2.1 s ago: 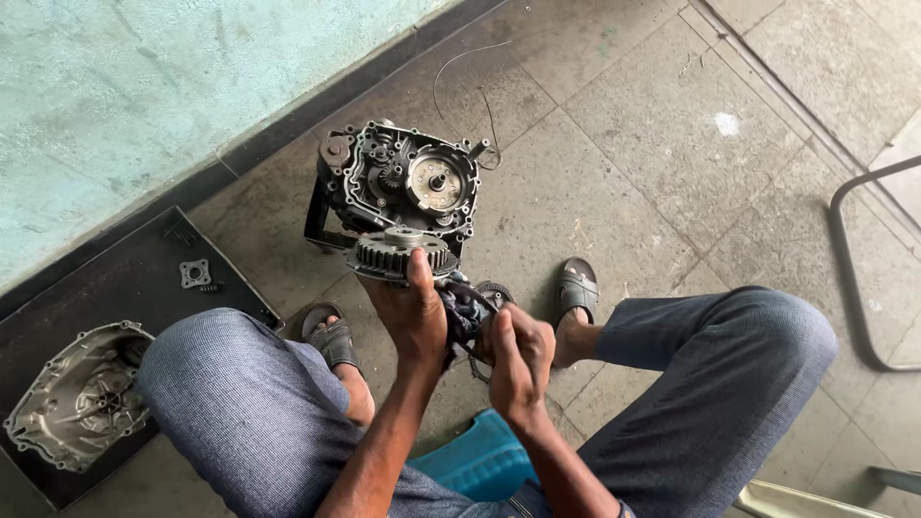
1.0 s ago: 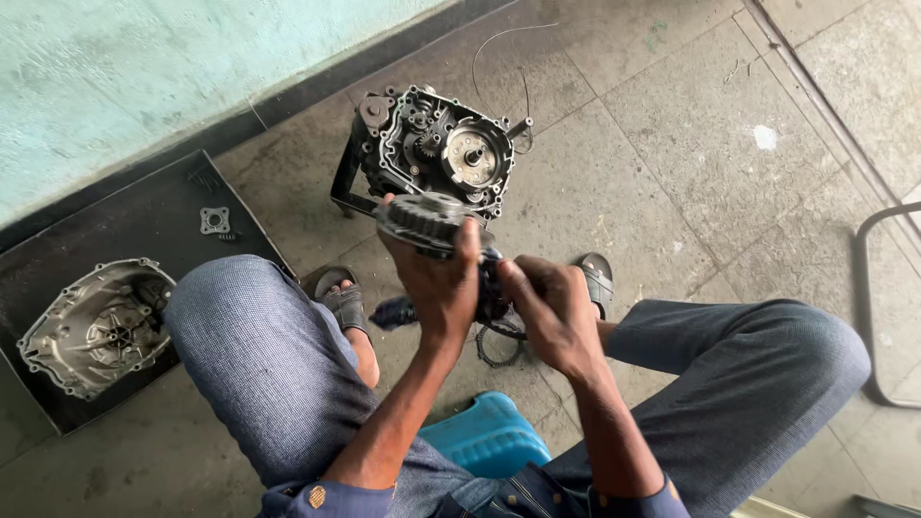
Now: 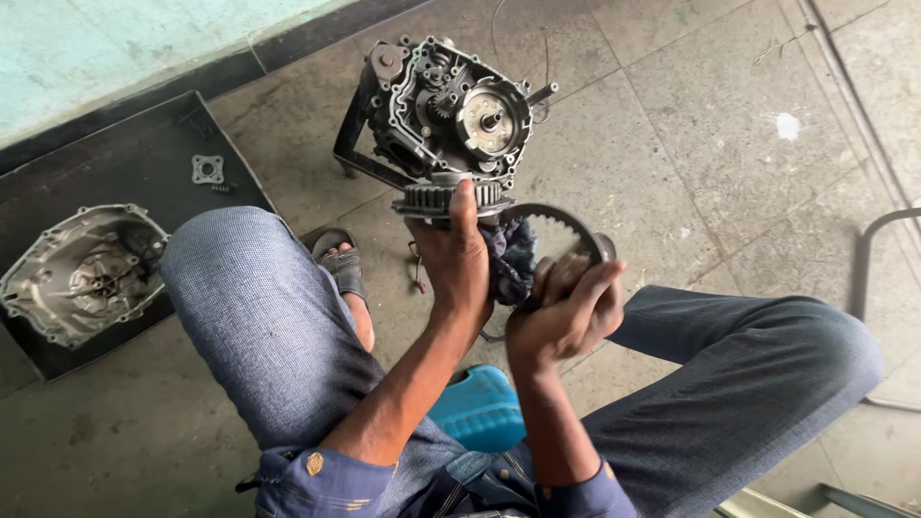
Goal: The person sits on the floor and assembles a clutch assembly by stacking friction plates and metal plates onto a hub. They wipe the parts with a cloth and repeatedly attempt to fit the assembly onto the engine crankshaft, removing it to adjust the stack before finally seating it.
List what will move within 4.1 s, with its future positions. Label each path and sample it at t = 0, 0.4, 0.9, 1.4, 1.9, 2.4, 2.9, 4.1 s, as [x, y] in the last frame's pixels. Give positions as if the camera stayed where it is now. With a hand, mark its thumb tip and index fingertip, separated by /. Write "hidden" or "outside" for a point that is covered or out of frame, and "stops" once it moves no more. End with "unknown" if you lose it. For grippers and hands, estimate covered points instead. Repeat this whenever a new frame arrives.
toothed clutch hub: [453, 200] [429, 188] [441, 205] [417, 207] [484, 212] [482, 232] [460, 231] [543, 272]
dark patterned cloth: [509, 259] [497, 260] [512, 255] [498, 265] [511, 289] [540, 303] [521, 301] [559, 373]
steel clutch plate ring: [550, 256] [518, 260] [633, 205] [566, 326] [508, 337] [549, 309] [513, 308] [538, 284]
left hand: [458, 184]/[436, 183] [466, 187]/[394, 161] [453, 196]/[442, 196] [411, 189]/[426, 187] [425, 207]/[519, 199] [446, 222]/[521, 217] [462, 230]/[472, 222] [512, 287]/[539, 227]
right hand: [625, 265]/[573, 279] [531, 226]/[527, 256] [697, 277]/[640, 259] [578, 393]/[545, 389] [568, 282]/[557, 310] [701, 343]/[646, 342] [513, 364]/[565, 259] [776, 344]/[796, 299]

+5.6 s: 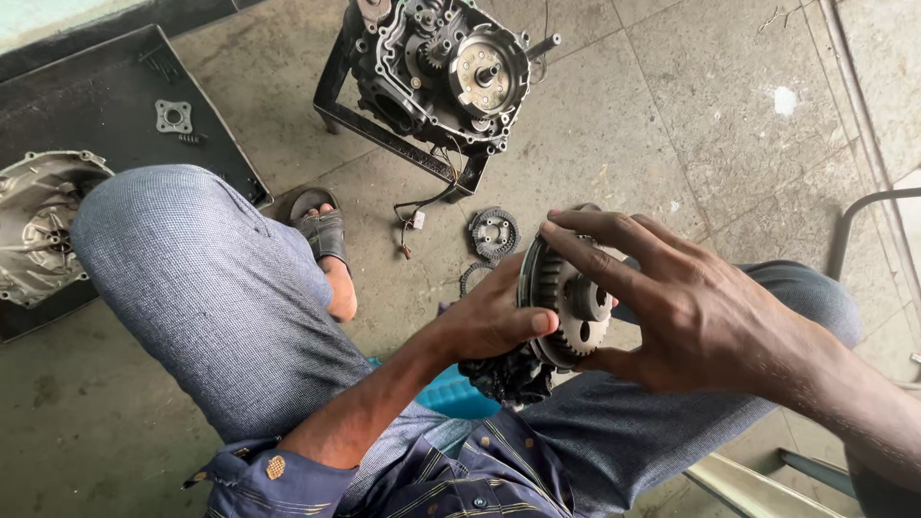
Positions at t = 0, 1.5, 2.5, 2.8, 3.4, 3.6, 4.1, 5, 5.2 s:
toothed clutch hub: [573, 292] [451, 180] [412, 200] [459, 212] [546, 250] [543, 249] [548, 248] [558, 239] [565, 238]
dark patterned cloth: [507, 374] [472, 244] [478, 264] [496, 295] [493, 345] [497, 344] [491, 334] [512, 339] [516, 342]
steel clutch plate ring: [547, 295] [440, 187] [411, 212] [454, 219] hidden hidden hidden hidden hidden
tabbed friction plate ring: [478, 281] hidden [553, 262] [528, 267] [548, 246] [546, 246] [538, 248] [549, 240] [555, 238]
left hand: [551, 327]/[589, 271] [432, 207]/[446, 189] [429, 201]/[377, 169] [460, 223]/[441, 168] [556, 314]/[545, 189] [555, 313]/[546, 186] [566, 313]/[547, 182] [541, 282]/[562, 198] [558, 294]/[559, 196]
right hand: [584, 366]/[551, 230] [451, 230]/[478, 186] [525, 310]/[567, 197] [504, 318]/[565, 215] [560, 327]/[560, 175] [557, 335]/[563, 184] [555, 331]/[551, 192] [549, 317]/[553, 268] [553, 306]/[563, 286]

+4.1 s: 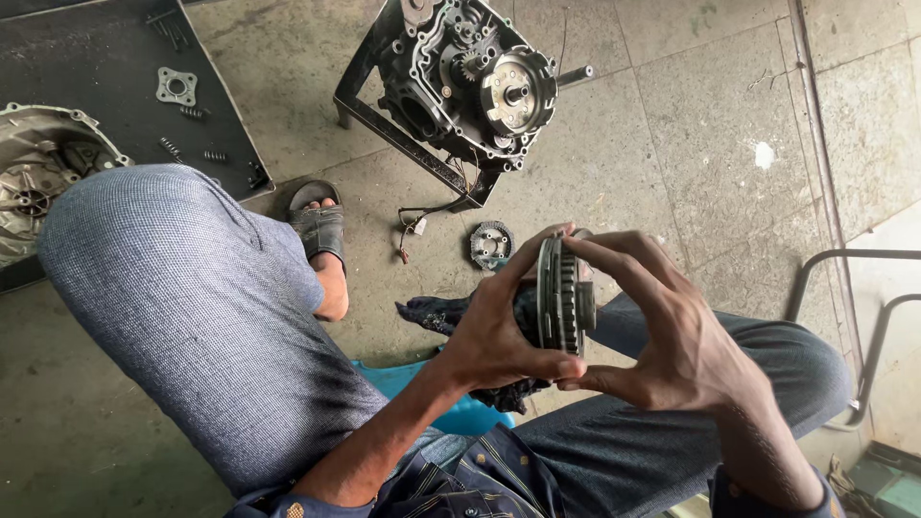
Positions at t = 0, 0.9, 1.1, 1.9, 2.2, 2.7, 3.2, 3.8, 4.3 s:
toothed clutch hub: [564, 298] [573, 288] [579, 287] [572, 275] [528, 258] [442, 191] [454, 192] [503, 274] [508, 301]
dark patterned cloth: [497, 381] [514, 385] [516, 387] [467, 321] [491, 348] [476, 268] [480, 271] [497, 368] [484, 394]
tabbed friction plate ring: [555, 298] [565, 289] [571, 288] [563, 280] [520, 261] [435, 199] [447, 199] [493, 277] hidden
tabbed friction plate ring: [491, 245] [491, 245] [491, 245] [491, 245] [491, 245] [491, 245] [520, 277] [623, 245] [499, 305]
left hand: [583, 374]/[564, 226] [559, 337]/[572, 240] [573, 350]/[569, 237] [598, 354]/[565, 237] [568, 323]/[529, 200] [450, 209]/[433, 180] [460, 209]/[449, 179] [488, 339]/[494, 239] [482, 384]/[476, 263]
right hand: [563, 385]/[575, 242] [556, 368]/[570, 321] [561, 357]/[577, 340] [575, 330]/[579, 301] [665, 168]/[643, 186] [479, 216]/[488, 204] [494, 203]/[499, 192] [667, 240]/[648, 238] [579, 295]/[568, 298]

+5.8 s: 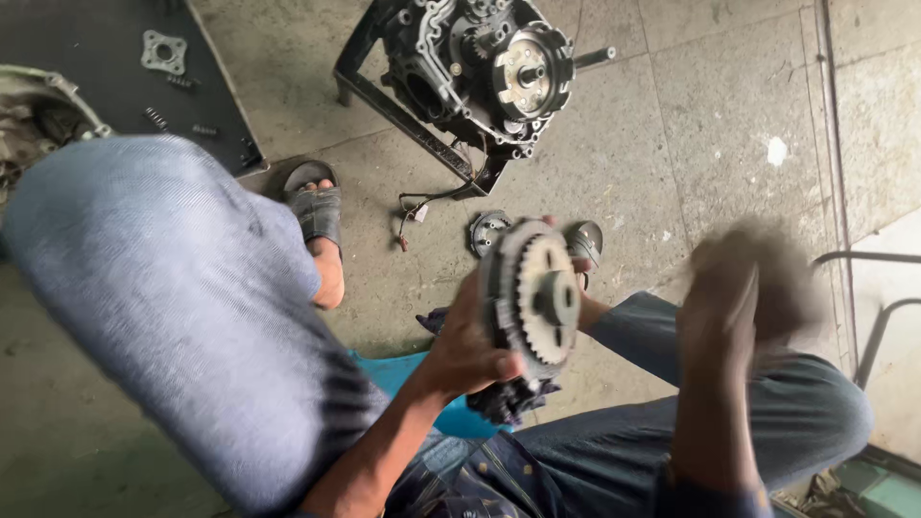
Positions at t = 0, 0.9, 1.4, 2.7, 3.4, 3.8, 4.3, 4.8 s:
toothed clutch hub: [535, 298] [467, 283] [468, 279] [564, 363] [553, 347] [419, 297] [416, 312] [468, 278]
dark patterned cloth: [511, 399] [509, 366] [504, 386] [503, 445] [497, 417] [463, 399] [504, 364] [509, 377]
tabbed friction plate ring: [527, 299] [452, 346] [460, 313] hidden hidden hidden hidden hidden
steel clutch plate ring: [492, 235] [492, 235] [543, 273] [555, 360] [536, 347] [400, 324] [404, 358] [468, 311]
left hand: [524, 373]/[550, 217] [425, 343]/[443, 287] [431, 361]/[446, 304] [507, 418]/[542, 298] [533, 403]/[551, 282] [390, 385]/[402, 301] [383, 389]/[377, 326] [440, 357]/[433, 293]
right hand: [718, 265]/[708, 257] [469, 181]/[468, 171] [516, 213]/[524, 204] [562, 469]/[577, 318] [573, 425]/[548, 291] [518, 249]/[523, 236] [491, 216]/[492, 212] [477, 222]/[482, 214]

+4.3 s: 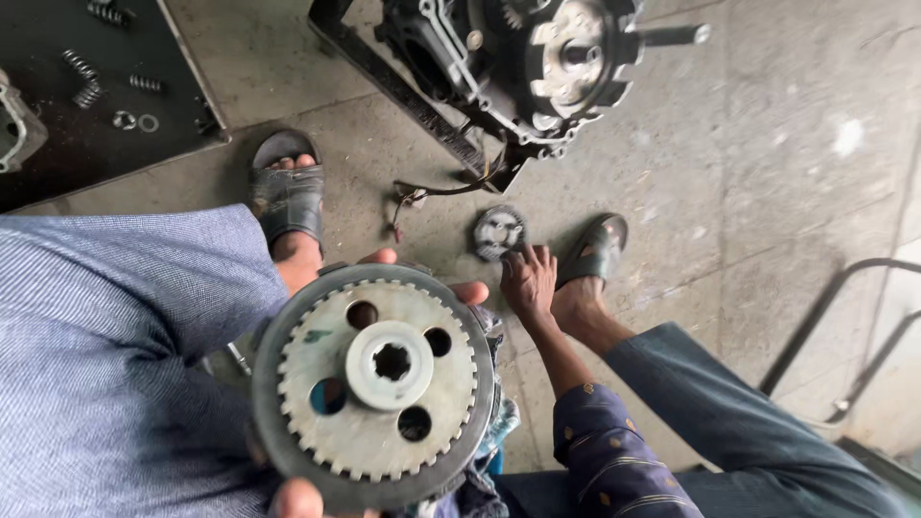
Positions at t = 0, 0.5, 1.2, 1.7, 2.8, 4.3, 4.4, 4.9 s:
toothed clutch hub: [378, 378] [447, 350] [526, 454] [530, 494] outside [407, 326] [420, 346] [377, 388]
dark patterned cloth: [482, 460] [485, 493] outside outside outside [468, 429] [463, 458] [480, 493]
steel clutch plate ring: [374, 388] [440, 360] [515, 456] hidden hidden hidden hidden hidden
tabbed friction plate ring: [498, 233] [505, 234] [656, 316] [515, 394] [552, 412] [425, 274] [434, 282] [407, 289]
round pressure plate with posts: [498, 233] [498, 233] [498, 233] [498, 233] [498, 233] hidden [497, 358] [588, 360]
left hand: [319, 512]/[332, 385] [397, 474]/[403, 351] outside/[504, 360] outside/[507, 384] outside/[600, 433] [426, 365]/[385, 282] [453, 388]/[386, 293] [414, 439]/[323, 322]
right hand: [488, 236]/[491, 231] [470, 246]/[478, 233] [744, 395]/[732, 379] outside/[615, 498] outside [519, 396]/[511, 392] [499, 456]/[499, 448] [589, 467]/[621, 445]

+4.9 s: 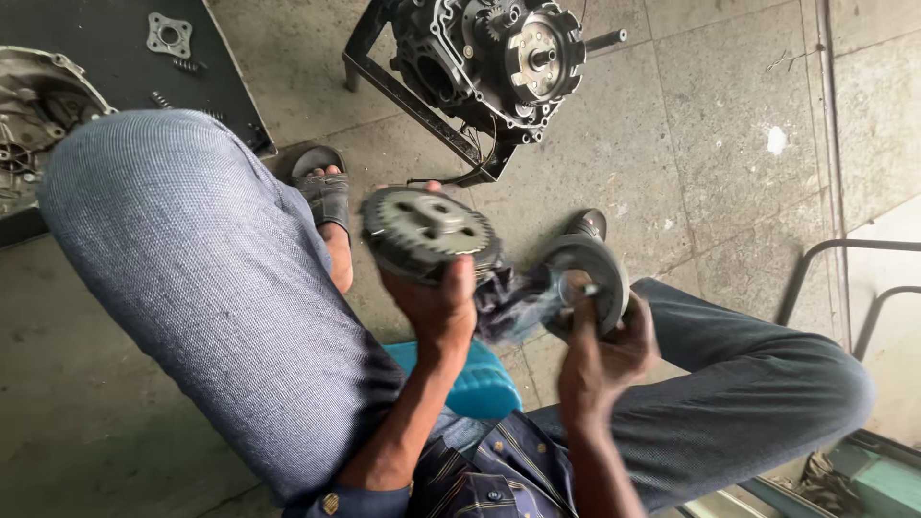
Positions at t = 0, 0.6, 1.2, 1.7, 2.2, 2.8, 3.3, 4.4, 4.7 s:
toothed clutch hub: [432, 230] [439, 245] [493, 281] [541, 319] [560, 324] [583, 338] [587, 325] [569, 324] [568, 336]
dark patterned cloth: [511, 302] [515, 321] [544, 368] [472, 289] [463, 298] [467, 308] [451, 312] [453, 308] [468, 342]
tabbed friction plate ring: [430, 233] [438, 248] [490, 286] [530, 320] [553, 324] hidden hidden hidden hidden
round pressure plate with posts: [583, 288] [604, 335] [569, 271] [620, 322] [636, 324] [614, 334] [607, 322] [597, 322] [599, 350]
left hand: [463, 254]/[390, 194] [503, 276]/[376, 214] [521, 349]/[449, 259] [556, 389]/[542, 237] [564, 405]/[568, 245] [596, 430]/[588, 257] [608, 420]/[587, 260] [592, 397]/[572, 256] [576, 357]/[569, 262]
right hand: [587, 293]/[608, 277] [616, 363]/[630, 335] [586, 313]/[595, 265] [614, 421]/[645, 312] [630, 395]/[653, 372] [619, 439]/[635, 312] [605, 409]/[616, 277] [588, 422]/[601, 286] [601, 411]/[586, 288]

